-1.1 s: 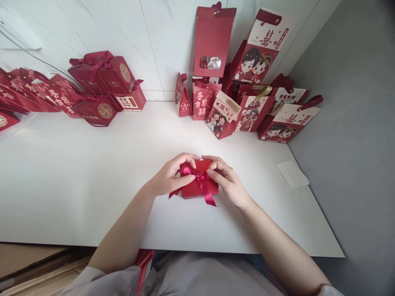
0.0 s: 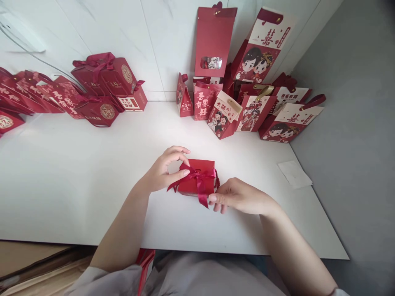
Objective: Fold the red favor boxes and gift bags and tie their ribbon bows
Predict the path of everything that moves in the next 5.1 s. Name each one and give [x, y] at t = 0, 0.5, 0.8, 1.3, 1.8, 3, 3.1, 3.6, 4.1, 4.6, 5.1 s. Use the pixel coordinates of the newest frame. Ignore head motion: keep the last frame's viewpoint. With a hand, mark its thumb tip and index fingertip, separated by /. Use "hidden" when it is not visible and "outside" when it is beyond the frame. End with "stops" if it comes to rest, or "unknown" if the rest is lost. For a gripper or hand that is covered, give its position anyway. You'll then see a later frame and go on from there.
red favor box with gold emblem and ribbon bow: [197, 177] [192, 172] [191, 171] [194, 173] stops
left hand: [188, 171]/[187, 168] [187, 165]/[183, 173] [185, 161]/[186, 169] [189, 162]/[191, 170] [190, 162]/[188, 173] [192, 158]/[193, 173] [192, 158]/[189, 175] [191, 158]/[188, 175] [192, 156]/[187, 175] stops
right hand: [209, 199]/[213, 211] [202, 192]/[203, 203] [212, 184]/[216, 196] [219, 173]/[222, 181] [204, 175]/[201, 174] [204, 172]/[205, 175] [205, 170]/[206, 176] [207, 170]/[209, 178] [208, 178]/[210, 179] [219, 179]/[208, 183] [227, 177]/[217, 179]

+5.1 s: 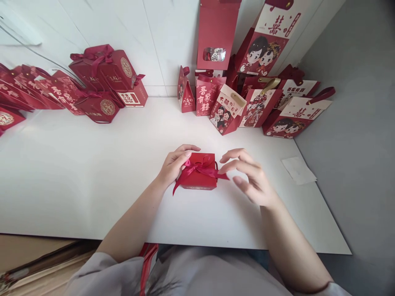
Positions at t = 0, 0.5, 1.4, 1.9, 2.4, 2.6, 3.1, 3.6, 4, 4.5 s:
left hand: [192, 151]/[186, 171] [194, 155]/[195, 169] [200, 175]/[185, 173] [200, 177]/[186, 173] [198, 182]/[191, 172] [187, 161]/[184, 156] [185, 184]/[178, 191] [180, 185]/[167, 187] [182, 166]/[180, 165] [195, 170]/[190, 173]
right hand: [231, 173]/[220, 175] [217, 168]/[212, 172] [213, 166]/[214, 171] [210, 172]/[214, 178] [210, 170]/[214, 178] [209, 169]/[211, 179] [210, 168]/[213, 178] [209, 168]/[213, 178] [213, 165]/[212, 177] [209, 172]/[210, 180]

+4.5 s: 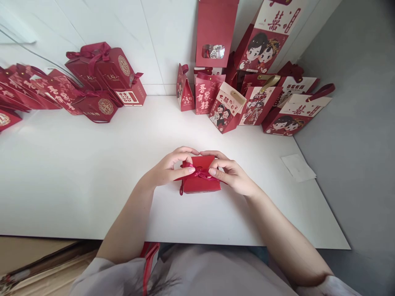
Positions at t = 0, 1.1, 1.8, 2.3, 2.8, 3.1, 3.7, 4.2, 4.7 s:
red favor box with gold emblem and ribbon bow: [201, 174] [200, 174] [200, 176] [198, 176] [190, 182] [188, 179] [196, 172] [204, 144] [207, 143]
left hand: [195, 169]/[190, 172] [191, 167]/[189, 177] [189, 169]/[180, 180] [188, 158]/[187, 177] [189, 154]/[184, 172] [174, 172]/[184, 154] [181, 191]/[193, 157] [197, 153]/[192, 141] [195, 151]/[190, 138]
right hand: [209, 170]/[210, 178] [212, 167]/[218, 179] [214, 169]/[222, 180] [200, 197]/[196, 190] [198, 212]/[189, 216] [228, 221]/[212, 216] [206, 192]/[204, 151] [219, 152]/[214, 137] [222, 150]/[220, 135]

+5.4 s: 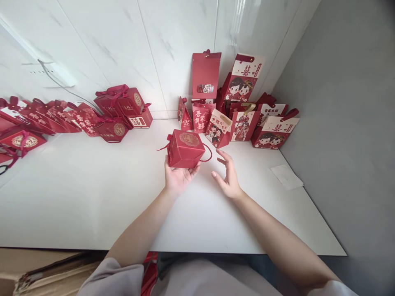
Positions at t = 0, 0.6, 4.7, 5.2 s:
red favor box with gold emblem and ribbon bow: [186, 149] [198, 164] hidden hidden
left hand: [169, 153]/[191, 151] [184, 171]/[194, 160] unknown
right hand: [212, 173]/[219, 152] [218, 167]/[215, 155] [208, 175]/[207, 178] [208, 176]/[206, 179]

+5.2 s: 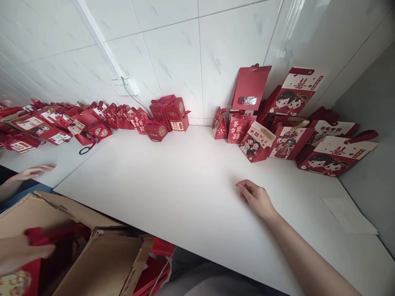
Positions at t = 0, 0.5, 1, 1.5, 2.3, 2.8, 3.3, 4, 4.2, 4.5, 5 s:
red and cream cartoon couple gift bag with gold loop: [257, 143] [257, 143] [257, 143] [256, 141] [231, 182] [229, 167] [225, 177] [231, 189] stops
right hand: [240, 185]/[237, 188] [240, 183]/[237, 186] [241, 180]/[237, 182] [267, 135]/[269, 133] [245, 165]/[244, 165] [245, 159]/[245, 153] [233, 177]/[239, 163] [242, 178]/[236, 173] [242, 179]/[237, 173] [243, 180]/[236, 174] [246, 180]/[233, 174]

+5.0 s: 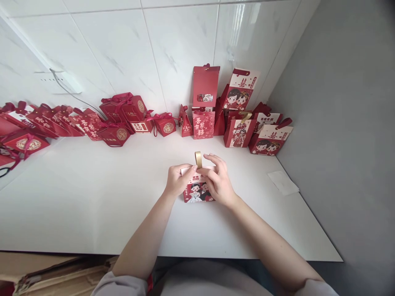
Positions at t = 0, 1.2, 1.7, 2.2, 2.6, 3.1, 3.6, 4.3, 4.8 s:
red and cream cartoon couple gift bag with gold loop: [198, 186] [195, 169] [200, 166] [195, 167] [200, 162] [199, 155] [190, 155] [189, 159] [188, 159]
left hand: [196, 166]/[190, 180] [178, 156]/[186, 159] [188, 158]/[194, 158] [183, 157]/[196, 160] [185, 156]/[199, 161] [189, 159]/[191, 154] [180, 159]/[193, 153] [178, 157]/[197, 153] [181, 156]/[194, 149]
right hand: [209, 175]/[197, 171] [205, 167]/[202, 164] [216, 162]/[214, 152] [199, 175]/[203, 161] [203, 168]/[204, 162] [207, 171]/[208, 156] [202, 176]/[197, 166] [202, 176]/[211, 156] [202, 176]/[205, 159]

